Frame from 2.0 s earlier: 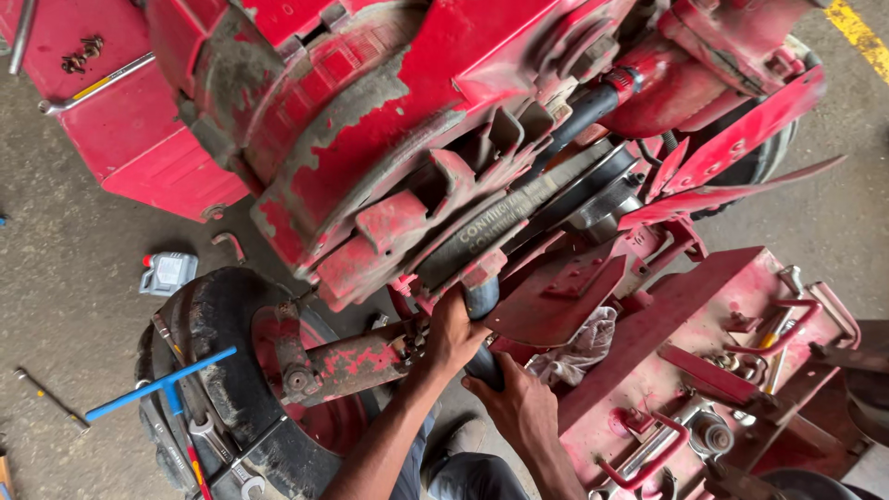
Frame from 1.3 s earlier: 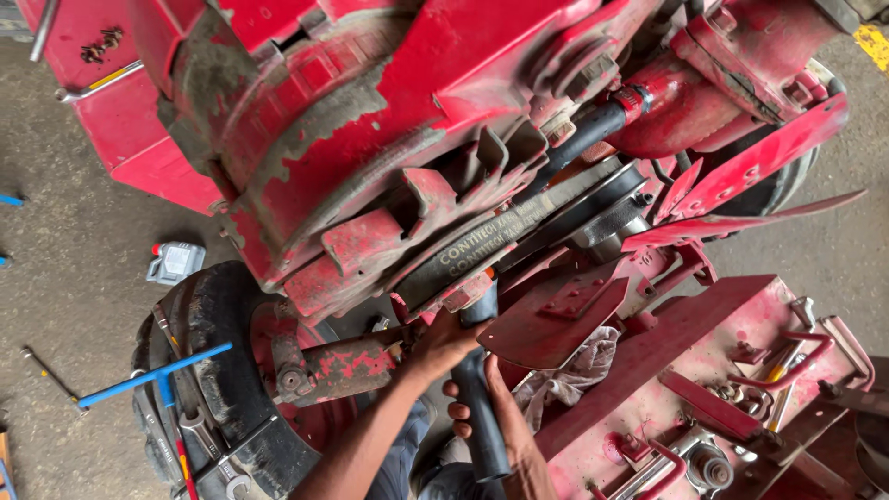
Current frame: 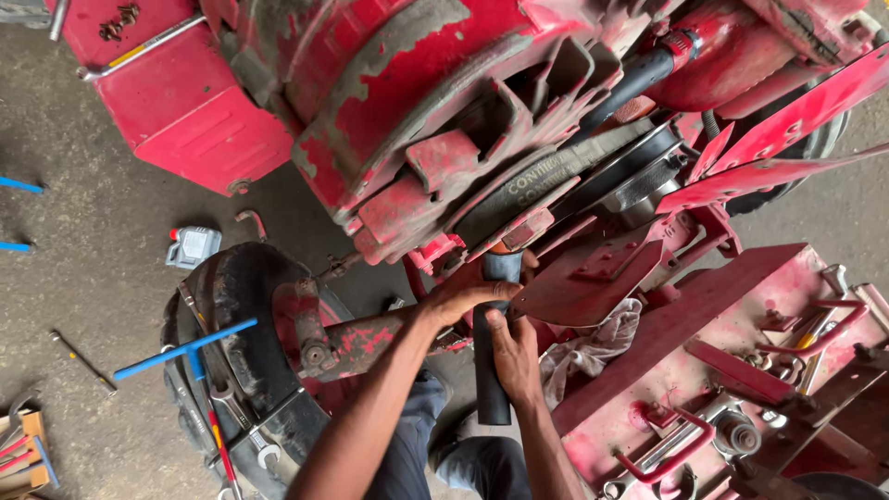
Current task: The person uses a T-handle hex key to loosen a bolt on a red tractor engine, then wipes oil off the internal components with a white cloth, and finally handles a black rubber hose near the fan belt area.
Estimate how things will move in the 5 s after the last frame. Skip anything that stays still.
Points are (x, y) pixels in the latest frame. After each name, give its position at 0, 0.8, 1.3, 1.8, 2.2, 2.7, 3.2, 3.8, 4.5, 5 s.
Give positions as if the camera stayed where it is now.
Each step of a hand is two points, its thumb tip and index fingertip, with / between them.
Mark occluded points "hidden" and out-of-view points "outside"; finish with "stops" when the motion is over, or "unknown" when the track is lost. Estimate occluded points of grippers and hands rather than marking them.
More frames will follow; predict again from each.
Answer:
black rubber hose: (489, 342) (487, 351) (478, 371) (479, 351) (483, 359) (479, 358) (481, 328) (496, 307) (498, 291) (477, 341)
left hand: (518, 293)/(521, 270) (526, 283)/(528, 266) (532, 285)/(510, 286) (523, 282)/(514, 279) (528, 292)/(514, 278) (530, 283)/(521, 271) (523, 277)/(513, 264) (533, 276)/(514, 266) (507, 285)/(496, 263) (496, 275)/(495, 249)
right hand: (494, 313)/(491, 303) (500, 310)/(476, 326) (506, 325)/(461, 347) (500, 309)/(467, 326) (502, 312)/(476, 334) (501, 315)/(470, 338) (463, 349)/(496, 322) (468, 328)/(484, 317) (469, 326)/(482, 318) (492, 285)/(510, 249)

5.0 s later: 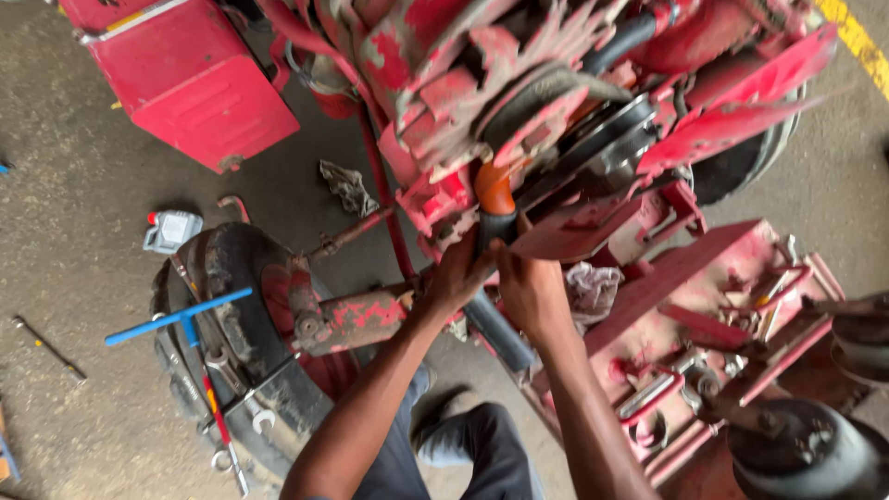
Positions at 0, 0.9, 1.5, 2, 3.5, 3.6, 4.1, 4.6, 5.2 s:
black rubber hose: (481, 303) (477, 320) (490, 314) (497, 300) (481, 326) (487, 324) (464, 340) outside outside
left hand: (496, 245)/(493, 224) (501, 268)/(491, 251) (504, 263)/(492, 247) (508, 259)/(502, 251) (489, 334)/(480, 306) (497, 341)/(485, 308) (482, 376)/(470, 317) (490, 482)/(500, 345) outside
right hand: (497, 243)/(512, 213) (470, 226)/(512, 196) (483, 223)/(516, 192) (485, 238)/(509, 202) (446, 357)/(461, 281) (454, 347)/(463, 290) (497, 330)/(455, 294) outside/(422, 360) outside

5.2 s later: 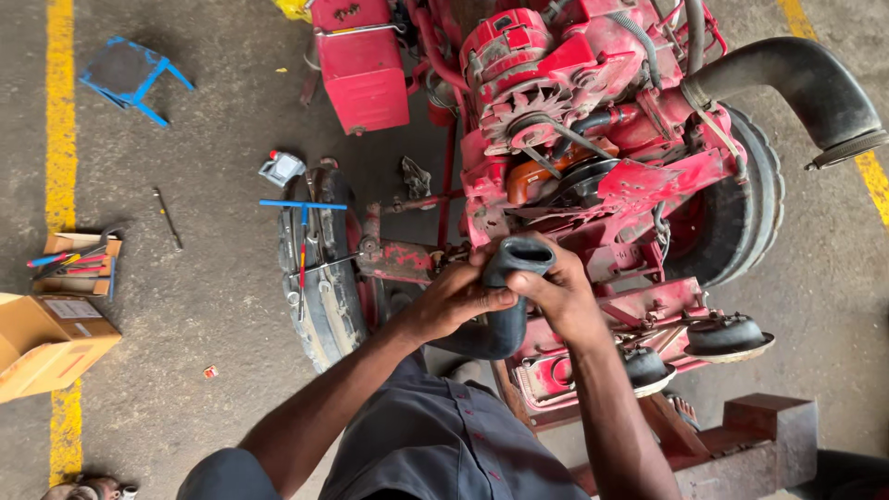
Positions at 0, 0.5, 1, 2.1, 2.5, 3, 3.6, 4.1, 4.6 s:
black rubber hose: (503, 317) (500, 344) (496, 355) (483, 271) (476, 286) (474, 281) (477, 290) (483, 275) (485, 266)
left hand: (510, 301)/(519, 282) (514, 319)/(526, 296) (511, 343)/(528, 326) (519, 246)/(513, 243) (494, 277)/(504, 264) (503, 254)/(507, 242) (496, 277)/(499, 253) (522, 240)/(516, 228) (517, 238)/(520, 239)
right hand: (515, 280)/(500, 252) (531, 306)/(517, 279) (533, 327)/(518, 294) (457, 281)/(474, 276) (464, 284)/(473, 274) (462, 287)/(472, 282) (465, 285)/(478, 284) (464, 286)/(473, 286) (466, 283)/(478, 280)

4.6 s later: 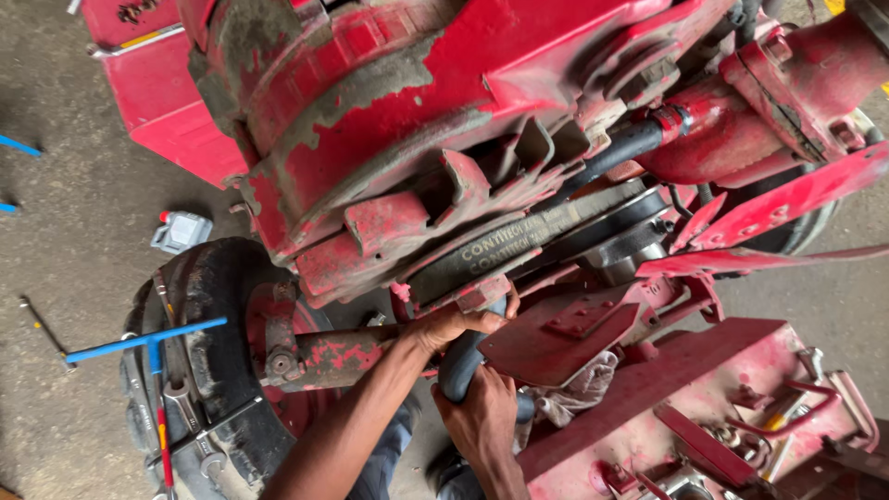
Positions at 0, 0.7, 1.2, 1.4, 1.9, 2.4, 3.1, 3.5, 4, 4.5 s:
black rubber hose: (458, 368) (466, 367) (458, 367) (476, 341) (464, 365) (489, 332) (483, 371) (472, 359) (482, 377) (461, 399)
left hand: (500, 327)/(505, 316) (517, 309)/(508, 306) (509, 314)/(500, 283) (502, 311)/(453, 270) (504, 317)/(498, 291) (513, 309)/(487, 292) (523, 297)/(495, 297) (513, 314)/(509, 284) (517, 299)/(504, 276) (504, 319)/(492, 305)
right hand: (436, 389)/(454, 376) (443, 397)/(457, 377) (434, 387)/(455, 361) (439, 378)/(443, 353) (434, 381)/(459, 372) (464, 370)/(478, 356) (469, 369)/(467, 344) (460, 360)/(462, 352) (472, 374)/(462, 354) (464, 351)/(466, 352)

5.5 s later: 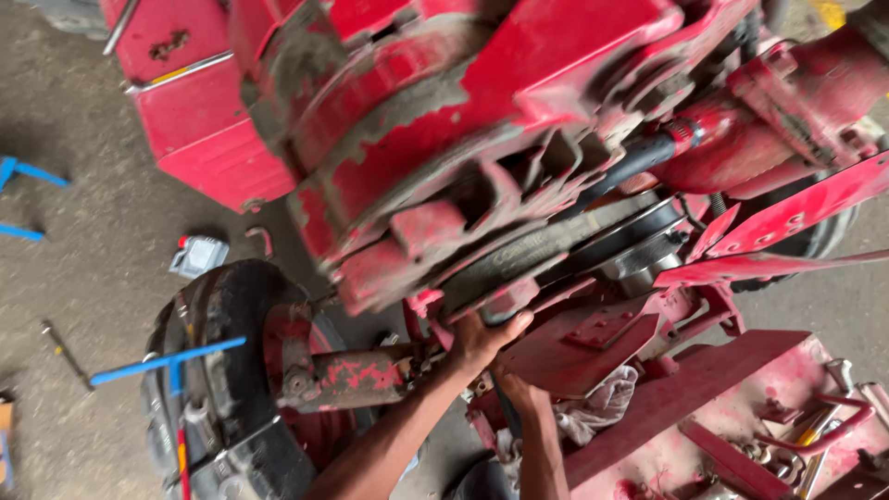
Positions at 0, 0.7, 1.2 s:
black rubber hose: (506, 403) (490, 363) (477, 377)
left hand: (524, 319)/(514, 295) (520, 298)/(520, 288) (493, 326)/(491, 298)
right hand: (490, 342)/(485, 334) (483, 337)/(483, 328) (496, 390)/(500, 365)

